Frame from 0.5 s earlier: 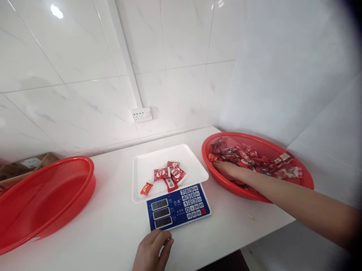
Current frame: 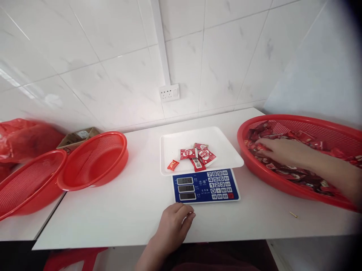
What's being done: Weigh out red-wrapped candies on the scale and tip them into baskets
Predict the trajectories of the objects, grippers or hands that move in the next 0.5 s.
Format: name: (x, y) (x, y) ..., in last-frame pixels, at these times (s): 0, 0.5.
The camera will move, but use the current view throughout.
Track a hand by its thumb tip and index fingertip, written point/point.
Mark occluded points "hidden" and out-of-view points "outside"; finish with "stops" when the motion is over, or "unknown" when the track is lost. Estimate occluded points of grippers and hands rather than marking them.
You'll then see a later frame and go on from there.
small red-orange wrapped candy: (260, 147) (189, 162)
left hand: (192, 212)/(195, 215) (184, 206)/(187, 205)
right hand: (256, 145)/(257, 145) (203, 154)/(197, 144)

